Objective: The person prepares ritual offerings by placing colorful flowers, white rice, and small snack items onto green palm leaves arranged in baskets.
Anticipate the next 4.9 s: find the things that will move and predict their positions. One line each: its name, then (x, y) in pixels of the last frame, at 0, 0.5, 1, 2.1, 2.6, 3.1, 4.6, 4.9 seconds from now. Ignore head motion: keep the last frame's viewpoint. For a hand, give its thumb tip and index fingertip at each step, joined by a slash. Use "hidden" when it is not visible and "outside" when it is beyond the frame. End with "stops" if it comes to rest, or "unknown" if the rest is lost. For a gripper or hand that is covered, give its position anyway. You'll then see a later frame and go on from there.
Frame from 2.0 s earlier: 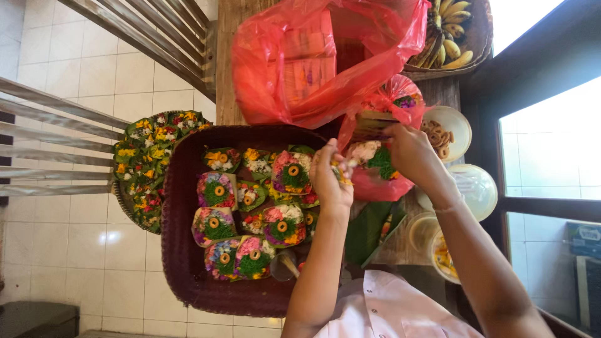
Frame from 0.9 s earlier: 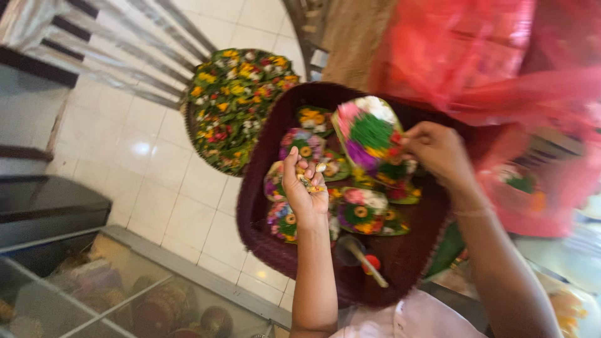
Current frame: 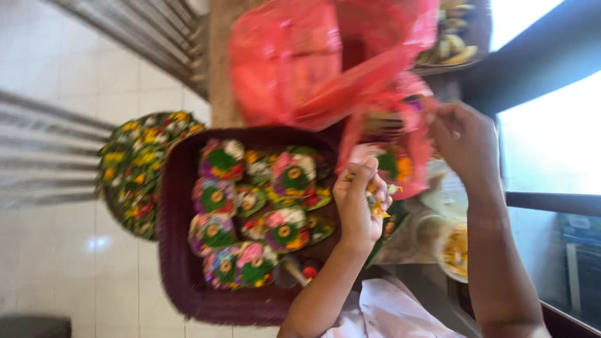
ring-shaped cracker: hidden (453, 145) hidden hidden (231, 169) stops
handful of yellow-and-white wrapped candies: (377, 200) (449, 192) (469, 216) (220, 237) (250, 226) (267, 220) (218, 243) (207, 247)
left hand: (369, 165)/(364, 179) (448, 159)/(442, 171) (465, 183)/(458, 192) (196, 220)/(203, 223) (224, 218)/(240, 217) (244, 208)/(257, 210) (206, 235)/(215, 233) (189, 244)/(200, 241)
right hand: (431, 122)/(428, 118) (453, 134)/(455, 136) (494, 220)/(489, 207) (235, 164)/(241, 155) (249, 251)/(247, 240) (312, 169)/(315, 169) (225, 242)/(226, 238) (244, 221)/(242, 219)

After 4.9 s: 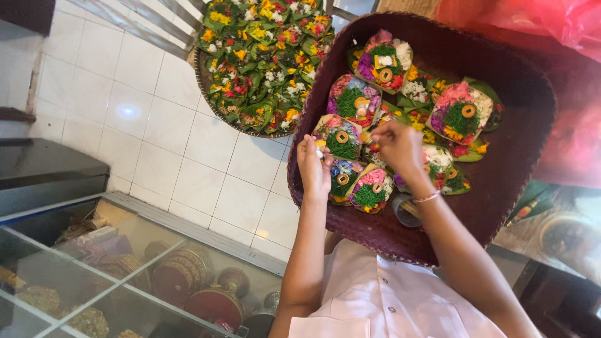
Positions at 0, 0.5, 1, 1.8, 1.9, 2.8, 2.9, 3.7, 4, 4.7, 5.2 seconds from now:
handful of yellow-and-white wrapped candies: (320, 148) (320, 152) (327, 152) (346, 168) (352, 172) hidden hidden hidden hidden hidden hidden
white cigarette: hidden hidden hidden hidden hidden hidden hidden hidden hidden outside (480, 85)
white cigarette: hidden hidden hidden hidden hidden hidden hidden hidden hidden outside (471, 75)
white cigarette: hidden hidden hidden hidden hidden hidden hidden hidden hidden outside (467, 76)
white cigarette: hidden hidden hidden hidden hidden hidden hidden hidden hidden outside (471, 76)
white cigarette: hidden hidden hidden hidden hidden hidden hidden hidden hidden outside (456, 77)
left hand: (305, 137)/(314, 139) (306, 141)/(312, 141) (318, 142)/(321, 141) (341, 157)/(345, 153) (342, 160)/(345, 158) outside outside outside outside outside (436, 98)/(432, 84)
right hand: (377, 135)/(375, 133) (363, 147)/(363, 143) (370, 152)/(371, 148) (349, 167)/(351, 160) (359, 168)/(359, 162) outside outside outside outside outside (453, 86)/(445, 107)

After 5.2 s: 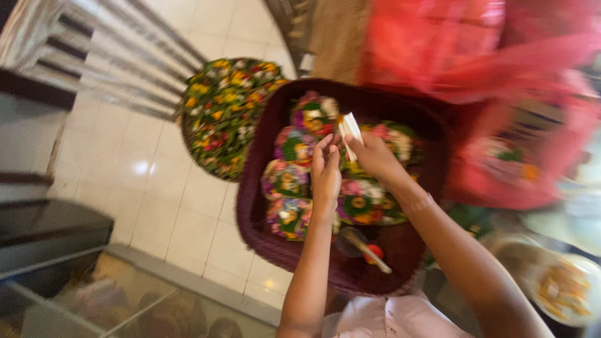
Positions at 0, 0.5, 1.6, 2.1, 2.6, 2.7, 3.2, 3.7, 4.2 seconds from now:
white cigarette: (347, 137) (302, 114) stops
white cigarette: (354, 129) (320, 107) (396, 147) stops
white cigarette: (351, 130) (316, 108) (354, 173) (358, 191) stops
white cigarette: (351, 130) (317, 109) (352, 172) (298, 138) (305, 144) stops
white cigarette: (351, 130) (320, 109) (355, 173) (300, 137) (286, 172) stops
left hand: (333, 147)/(333, 136) (304, 130)/(301, 117) (338, 173)/(340, 163) (275, 170)/(275, 161) (293, 169)/(293, 154) (328, 173)/(330, 154) (546, 219)/(556, 201) (538, 223)/(551, 193) (535, 226)/(557, 195)
right hand: (347, 137)/(348, 152) (314, 115)/(325, 120) (351, 180)/(363, 190) (299, 144)/(312, 153) (302, 177)/(318, 186) (348, 185)/(359, 191) (577, 206)/(570, 199) (570, 209)/(574, 212) (577, 204)/(575, 204)

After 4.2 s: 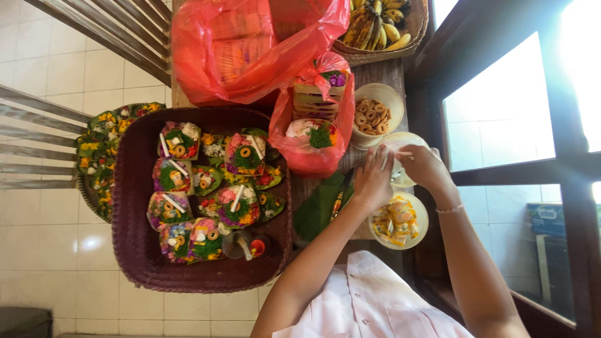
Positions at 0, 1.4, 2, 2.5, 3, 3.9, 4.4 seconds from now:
bunch of small yellow bananas: hidden hidden hidden outside (368, 7) (423, 17) (331, 207)
left hand: (383, 183)/(390, 152) (186, 222)/(175, 219) (352, 76)/(349, 66) (386, 61)/(375, 35) (395, 65)/(368, 37) (402, 45)/(384, 36) (332, 225)/(332, 221)
right hand: (399, 157)/(400, 156) (197, 248)/(209, 233) (402, 56)/(397, 56) (388, 8)/outside (366, 3)/(371, 0) (441, 24)/(453, 0) (343, 206)/(342, 194)

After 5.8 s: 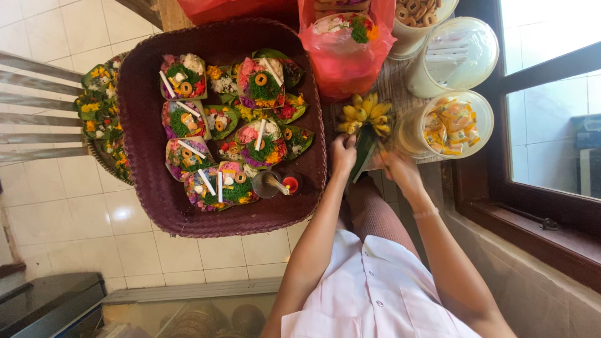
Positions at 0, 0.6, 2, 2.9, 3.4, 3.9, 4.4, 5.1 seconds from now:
small knife with patterned handle: (379, 146) (385, 145) (376, 149) (371, 166) (380, 141) (367, 166) (361, 165) (374, 169)
single small banana: hidden (354, 126) (351, 162) (347, 160) stops
left hand: (354, 136)/(352, 136) (360, 128)/(346, 113) (349, 161)/(344, 159) (352, 157)/(344, 151) (347, 153)/(341, 147) (346, 159)/(342, 153) (346, 161)/(343, 156) (344, 159)/(339, 153)
right hand: (385, 160)/(384, 158) (390, 159)/(393, 159) (381, 155)/(384, 153) (380, 175)/(379, 181) (365, 155)/(379, 157) (373, 174)/(379, 177) (365, 173)/(371, 178) (381, 172)/(381, 186)

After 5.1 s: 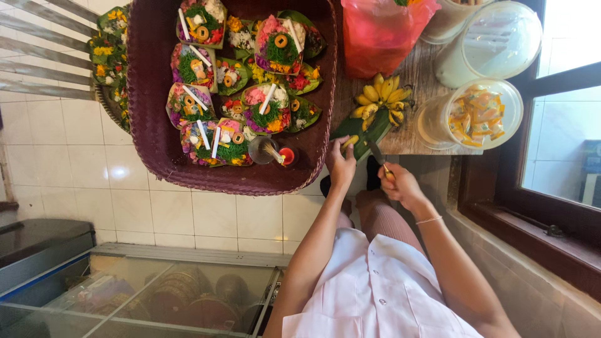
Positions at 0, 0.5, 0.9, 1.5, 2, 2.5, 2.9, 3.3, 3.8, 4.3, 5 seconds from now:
small knife with patterned handle: (379, 158) (362, 150) (365, 156) (359, 158) (356, 155) (360, 157) (353, 159) (359, 163) (353, 161) (408, 145) (407, 106)
single small banana: (350, 142) (348, 142) (349, 142) (347, 143) (348, 143) (351, 141) (350, 141) (351, 142) (352, 141) (355, 140) (362, 139)
left hand: (350, 143)/(347, 137) (349, 145)/(347, 139) (348, 144)/(346, 139) (349, 144)/(345, 141) (341, 149)/(344, 142) (344, 147)/(344, 144) (341, 150)/(344, 146) (340, 151)/(342, 147) (340, 152)/(344, 146) (360, 149)/(346, 132) (360, 144)/(356, 136)
right hand: (386, 162)/(383, 175) (365, 161)/(368, 167) (368, 169)/(372, 176) (362, 167)/(368, 173) (359, 165)/(363, 169) (364, 171)/(370, 178) (356, 165)/(363, 170) (362, 173)/(368, 178) (355, 165)/(362, 170) (401, 164)/(401, 158) (372, 149)/(379, 134)

